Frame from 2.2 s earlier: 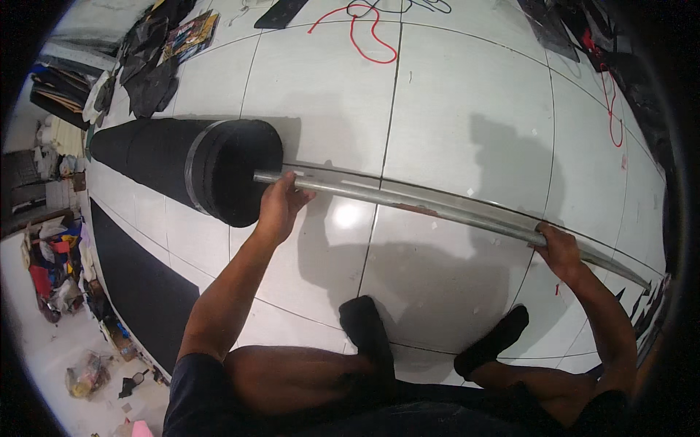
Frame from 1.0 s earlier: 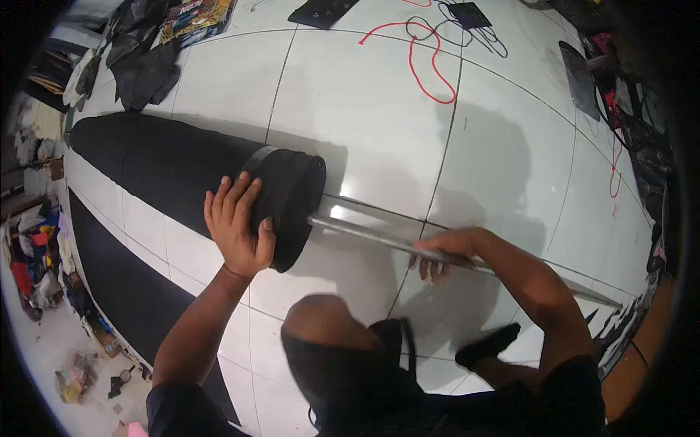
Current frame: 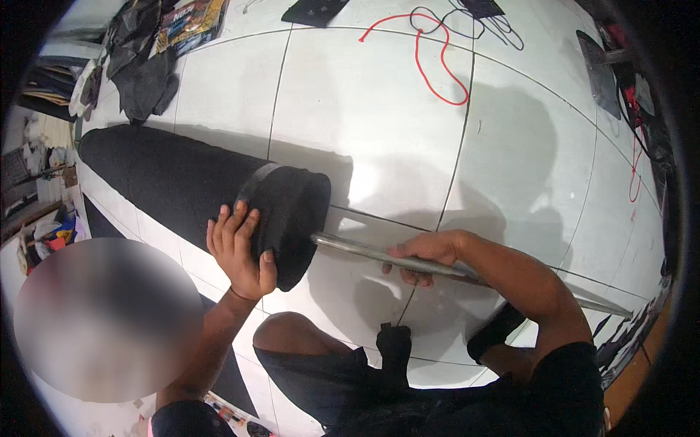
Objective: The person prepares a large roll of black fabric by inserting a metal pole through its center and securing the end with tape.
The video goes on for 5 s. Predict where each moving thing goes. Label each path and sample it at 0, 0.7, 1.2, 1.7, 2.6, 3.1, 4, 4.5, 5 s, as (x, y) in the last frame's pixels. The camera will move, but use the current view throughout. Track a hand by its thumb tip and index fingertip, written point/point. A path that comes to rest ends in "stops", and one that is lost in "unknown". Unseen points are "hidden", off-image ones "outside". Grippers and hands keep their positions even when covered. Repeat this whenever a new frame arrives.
long metal pole: (470, 275) (451, 300) (542, 323) (555, 296) (492, 275) (491, 290) (357, 257) (433, 197) (529, 204)
large roll of black fabric: (197, 186) (211, 180) (242, 188) (270, 196) (217, 183) (171, 181) (190, 189) (195, 202) (183, 209)
right hand: (387, 245)/(395, 276) (376, 266)/(390, 272) (391, 265)/(388, 288) (392, 256)/(405, 269) (409, 276)/(420, 267) (385, 270)/(397, 255) (358, 271)/(377, 262) (423, 205)/(435, 193) (313, 253)/(305, 232)

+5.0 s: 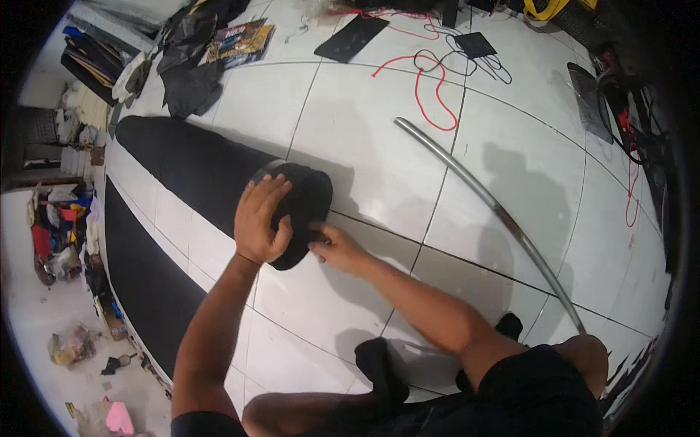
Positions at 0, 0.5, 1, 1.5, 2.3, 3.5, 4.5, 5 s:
large roll of black fabric: (210, 175) (209, 169) (201, 178) (186, 176) (152, 209) (170, 188) stops
left hand: (283, 219)/(287, 185) (284, 219)/(285, 185) (284, 221)/(284, 187) (293, 214)/(292, 183) (286, 230)/(275, 205) (239, 213)/(220, 213) (250, 217)/(226, 211) (250, 218)/(227, 211)
right hand: (308, 246)/(306, 230) (297, 251)/(298, 231) (300, 241)/(299, 240) (317, 244)/(319, 232) (474, 165)/(480, 156) (522, 175)/(527, 163) (512, 185)/(518, 173) (509, 186)/(515, 174)

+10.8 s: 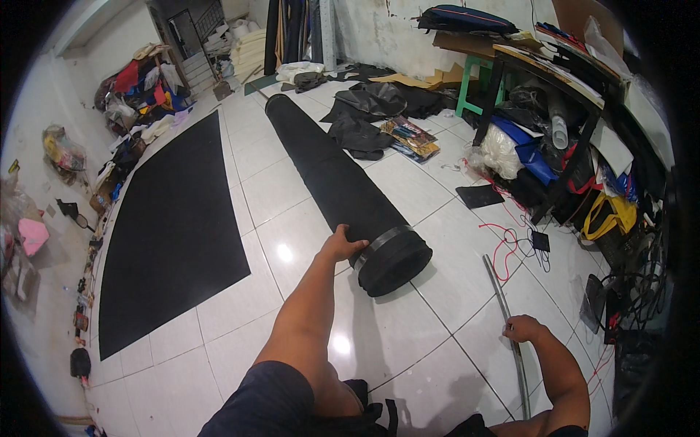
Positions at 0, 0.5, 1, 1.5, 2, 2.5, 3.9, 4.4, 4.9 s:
right hand: (504, 335)/(510, 331) (503, 337)/(509, 331) (503, 337)/(509, 332) (503, 337)/(508, 332) (503, 336)/(508, 330) (502, 336)/(508, 331) (502, 337)/(508, 332) (505, 330)/(510, 327) (507, 315)/(519, 312)

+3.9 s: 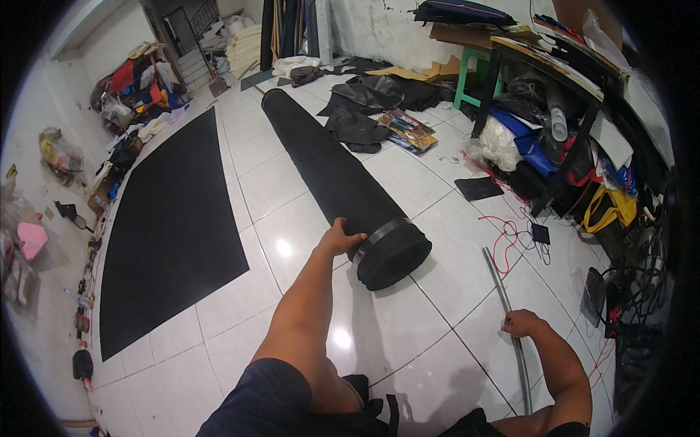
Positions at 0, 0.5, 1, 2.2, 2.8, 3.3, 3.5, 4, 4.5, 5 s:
large roll of black fabric: hidden (333, 176) (333, 176) (350, 191) (373, 202) (372, 189) (372, 177) (370, 182) stops
right hand: (503, 331)/(509, 325) (506, 323)/(510, 320) (508, 309)/(519, 305) (491, 319)/(497, 314) (479, 304)/(481, 302) (392, 303)/(388, 302) (379, 289)/(371, 290) (370, 289)/(365, 284) (341, 306)/(353, 293) (361, 291)/(352, 290)

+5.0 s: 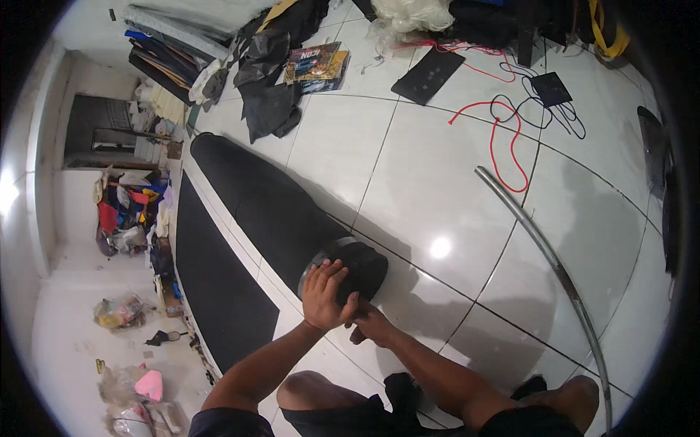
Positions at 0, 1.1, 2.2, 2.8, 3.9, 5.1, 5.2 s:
large roll of black fabric: (273, 216) hidden (265, 212) (264, 212) (272, 219) (309, 162) (309, 162)
right hand: (345, 314)/(344, 309) (341, 320)/(348, 303) (347, 317)/(347, 309) (350, 314)/(350, 311) (428, 304)/(434, 297) (379, 425)/(414, 417) (360, 391)/(395, 388)

